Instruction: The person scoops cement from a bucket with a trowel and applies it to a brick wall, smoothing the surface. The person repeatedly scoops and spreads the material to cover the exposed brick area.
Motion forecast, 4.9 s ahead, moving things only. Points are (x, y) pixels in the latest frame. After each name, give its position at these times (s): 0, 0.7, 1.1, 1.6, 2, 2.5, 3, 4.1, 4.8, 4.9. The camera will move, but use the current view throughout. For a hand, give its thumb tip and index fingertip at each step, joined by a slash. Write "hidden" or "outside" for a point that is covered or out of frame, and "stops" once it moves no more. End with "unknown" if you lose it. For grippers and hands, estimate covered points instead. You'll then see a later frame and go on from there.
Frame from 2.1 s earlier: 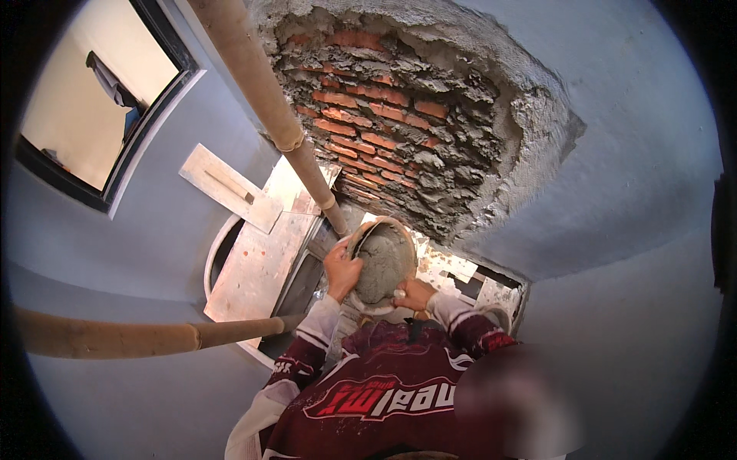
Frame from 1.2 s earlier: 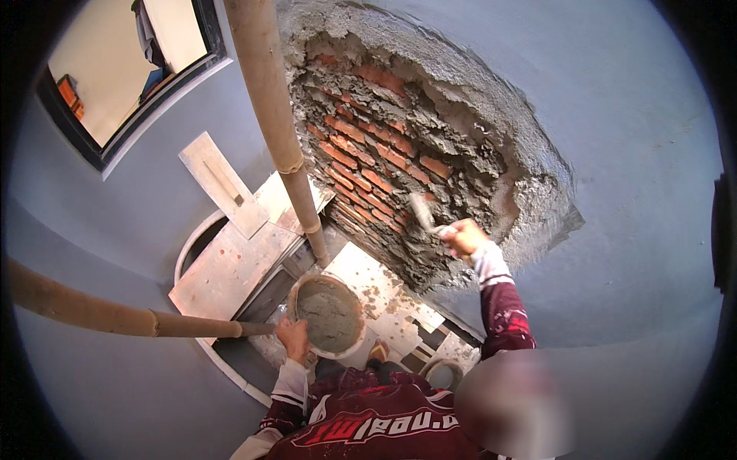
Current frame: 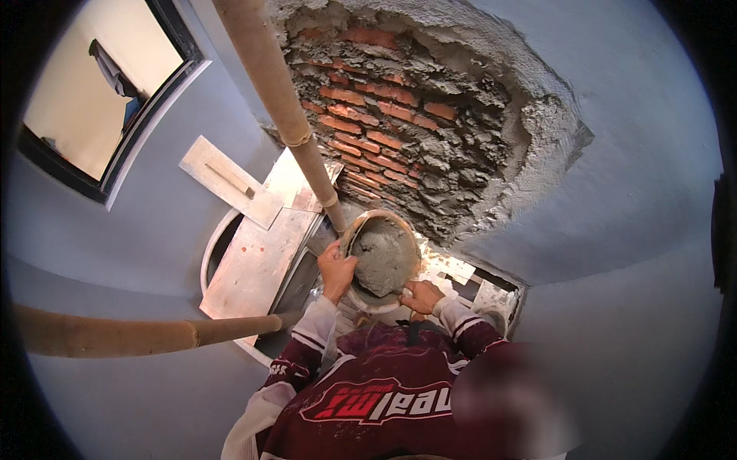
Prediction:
bucket of cement: (379, 260) (365, 302) (344, 318) (348, 313) (353, 303) (373, 280) (390, 268) (390, 278) (369, 286) (368, 289)
metal trowel with pale handle: (391, 286) (470, 186) (454, 208) (481, 199) (514, 205) (397, 272) (393, 299) (413, 287) (407, 289) (407, 286)
left hand: (353, 258)/(351, 243) (343, 316)/(331, 305) (324, 339)/(314, 333) (326, 336)/(318, 329) (329, 318)/(322, 311) (348, 283)/(339, 269) (360, 265)/(357, 249) (366, 276)/(363, 261) (343, 299)/(332, 289) (341, 302)/(329, 292)
right hand: (401, 300)/(407, 294) (486, 196)/(485, 200) (463, 226)/(471, 219) (481, 214)/(486, 208) (514, 222)/(520, 217) (406, 286)/(408, 275) (400, 308)/(403, 308) (426, 298)/(432, 293) (435, 292)/(436, 286) (435, 287)/(436, 283)

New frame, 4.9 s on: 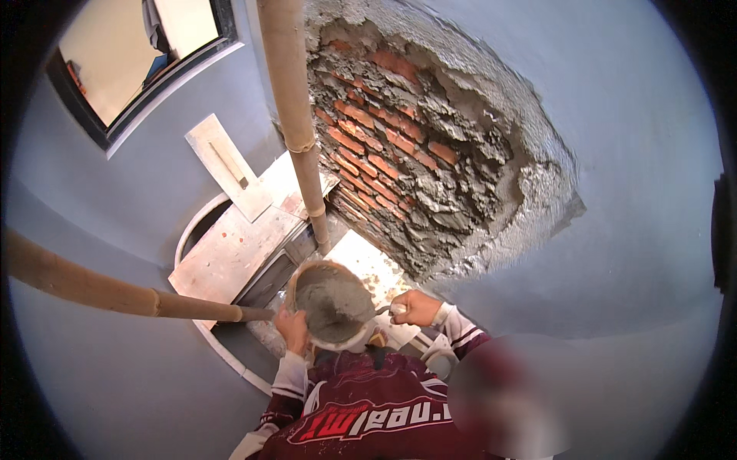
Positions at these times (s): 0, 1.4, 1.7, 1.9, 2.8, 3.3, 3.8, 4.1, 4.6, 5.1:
bucket of cement: (330, 305) (345, 295) (345, 296) (337, 304) (287, 325) (284, 328) (275, 336) (279, 330) (290, 329) (290, 318)
metal trowel with pale handle: (368, 312) (351, 320) (371, 303) (382, 305) (465, 202) (461, 226) (461, 222) (470, 247) (442, 202) (492, 222)
left hand: (302, 311)/(293, 299) (317, 287)/(316, 275) (316, 291)/(310, 276) (309, 306)/(301, 292) (261, 337)/(257, 330) (259, 341)/(254, 333) (248, 348)/(243, 343) (255, 346)/(249, 340) (262, 341)/(257, 342) (263, 328)/(259, 327)
right hand: (395, 319)/(397, 315) (358, 333)/(364, 324) (390, 323)/(394, 310) (410, 312)/(404, 302) (461, 221)/(470, 217) (454, 244)/(464, 238) (453, 239)/(462, 234) (458, 258)/(468, 252) (434, 226)/(443, 220) (483, 238)/(493, 231)

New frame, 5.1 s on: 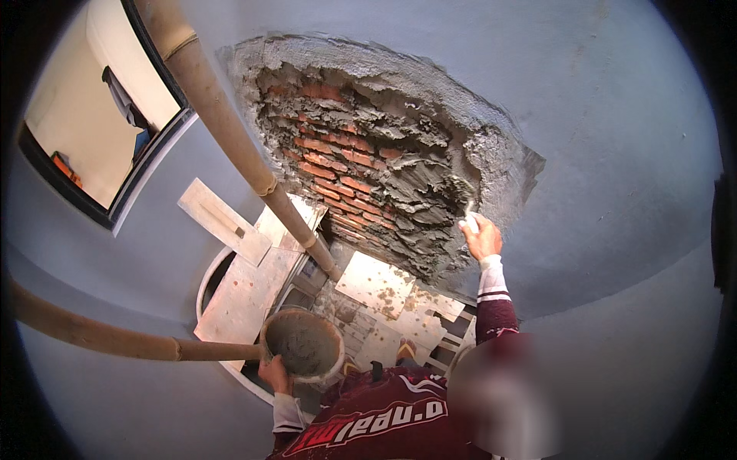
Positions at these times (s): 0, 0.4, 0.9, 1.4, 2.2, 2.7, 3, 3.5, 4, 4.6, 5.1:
bucket of cement: (302, 344) (331, 320) (353, 295) (348, 298) (342, 304) (348, 308) (348, 311) (314, 338) (309, 337) (317, 326) (346, 301)
metal trowel with pale handle: (466, 207) (405, 289) (353, 299) (358, 320) (373, 295) (367, 321) (373, 318) (434, 163) (409, 190) (486, 194) (369, 292)
left hand: (279, 357)/(276, 357) (307, 326)/(304, 322) (329, 291)/(327, 276) (321, 294)/(320, 281) (322, 305)/(318, 294) (321, 308)/(316, 295) (319, 317)/(312, 304) (291, 354)/(285, 348) (286, 350)/(281, 345) (293, 334)/(290, 325) (322, 300)/(318, 288)
right hand: (461, 225)/(472, 215) (403, 296)/(406, 289) (369, 311)/(374, 309) (369, 331)/(374, 323) (390, 314)/(395, 311) (382, 332)/(392, 326) (397, 327)/(401, 318) (450, 179)/(453, 188) (416, 213)/(425, 205) (480, 210)/(491, 206) (376, 302)/(381, 299)

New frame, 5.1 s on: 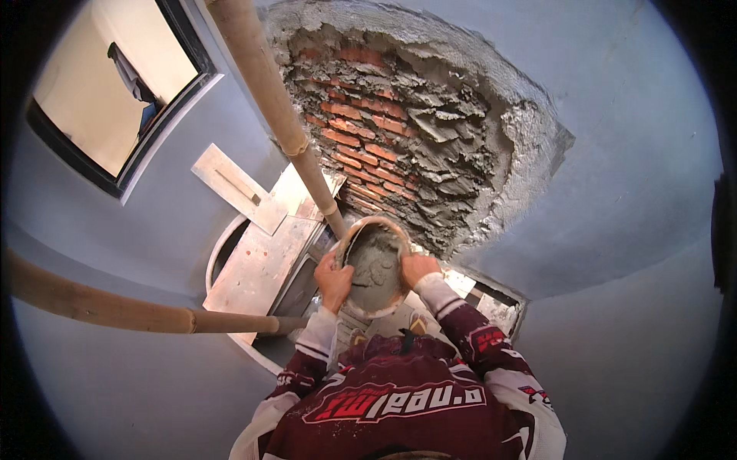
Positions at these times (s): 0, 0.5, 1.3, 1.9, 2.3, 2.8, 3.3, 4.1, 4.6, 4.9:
bucket of cement: (373, 267) (378, 264) (381, 265) (381, 292) (370, 306) (388, 280) (371, 271) (385, 286) (350, 325) (339, 323)
metal trowel with pale handle: (394, 259) (378, 292) (393, 288) (426, 289) (489, 208) (397, 303) (405, 268) (408, 297) (478, 206) (483, 219)
left hand: (348, 265)/(343, 254) (357, 259)/(354, 254) (353, 264)/(351, 255) (356, 304)/(351, 296) (351, 314)/(345, 307) (364, 280)/(358, 264) (350, 270)/(349, 256) (355, 290)/(352, 281) (327, 338)/(323, 333) (318, 337)/(313, 332)
right hand: (401, 269)/(406, 266) (390, 301)/(390, 302) (403, 303)/(405, 295) (453, 294)/(453, 293) (506, 222)/(511, 225) (402, 310)/(408, 308) (422, 292)/(426, 288) (427, 318)/(432, 309) (491, 223)/(494, 228) (498, 234)/(505, 229)

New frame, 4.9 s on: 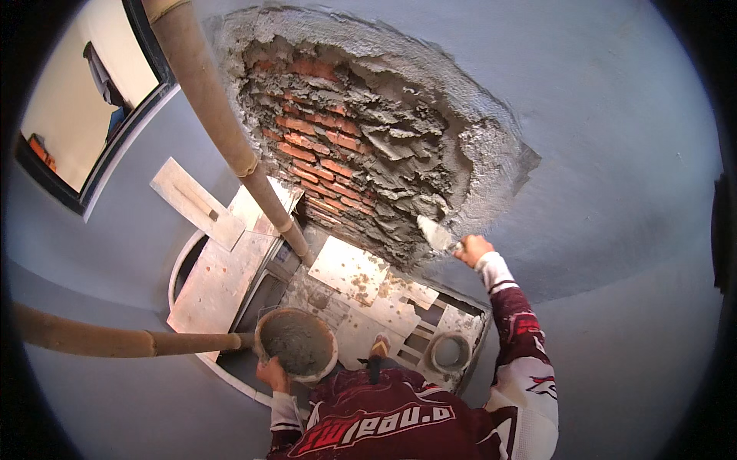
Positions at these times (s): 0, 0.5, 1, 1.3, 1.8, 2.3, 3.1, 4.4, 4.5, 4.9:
bucket of cement: (296, 343) (299, 341) (302, 347) (302, 346) (325, 307) (324, 289) (327, 298) (326, 347) (316, 351) (303, 342)
metal trowel with pale handle: (441, 238) (453, 224) (423, 263) (447, 216) (346, 295) (338, 314) (351, 304) (429, 244) (442, 238) (428, 252)
left hand: (276, 358)/(271, 352) (275, 358)/(271, 360) (281, 364)/(278, 365) (280, 362)/(277, 363) (297, 316)/(289, 300) (292, 292)/(288, 276) (303, 297)/(296, 281) (302, 362)/(299, 360) (295, 366)/(292, 365) (282, 363)/(278, 365)
right hand: (456, 254)/(464, 248) (466, 243)/(474, 240) (452, 279)/(455, 272) (461, 234)/(461, 238) (367, 310)/(368, 302) (356, 325)/(354, 314) (371, 311)/(372, 305) (443, 259)/(442, 262) (459, 253)/(463, 257) (438, 269)/(444, 261)

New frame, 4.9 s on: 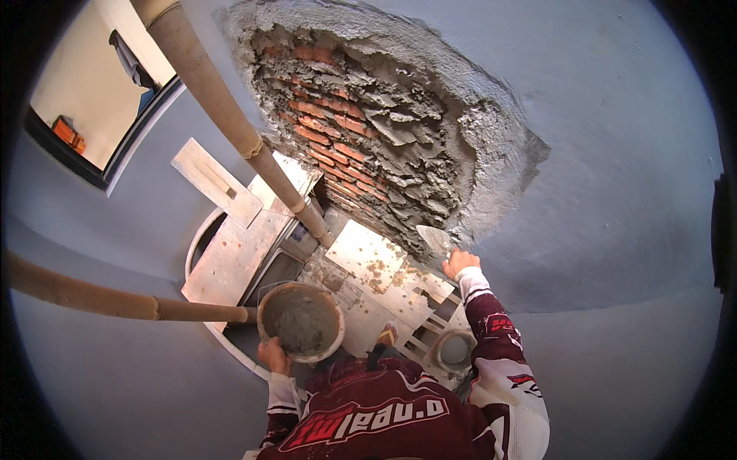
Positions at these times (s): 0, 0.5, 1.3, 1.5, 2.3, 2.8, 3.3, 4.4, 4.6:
bucket of cement: (301, 322) (298, 323) (288, 322) (286, 323) (282, 319) (285, 324) (283, 331) (280, 327) (289, 321)
metal trowel with pale handle: (439, 244) (470, 232) (480, 232) (485, 236) (472, 222) (453, 258) (474, 250) (462, 238) (480, 244)
left hand: (277, 339)/(273, 341) (273, 339)/(269, 339) (264, 341)/(262, 341) (263, 342)/(262, 341) (259, 333)/(256, 334) (261, 340)/(260, 342) (262, 351)/(259, 353) (260, 348)/(257, 348) (265, 339)/(262, 339)
right hand: (447, 263)/(455, 256) (467, 254)/(474, 250) (476, 252)/(484, 247) (480, 263)/(487, 257) (469, 239)/(477, 232) (451, 272)/(459, 267) (470, 273)/(478, 269) (458, 256)/(466, 250) (475, 267)/(483, 261)

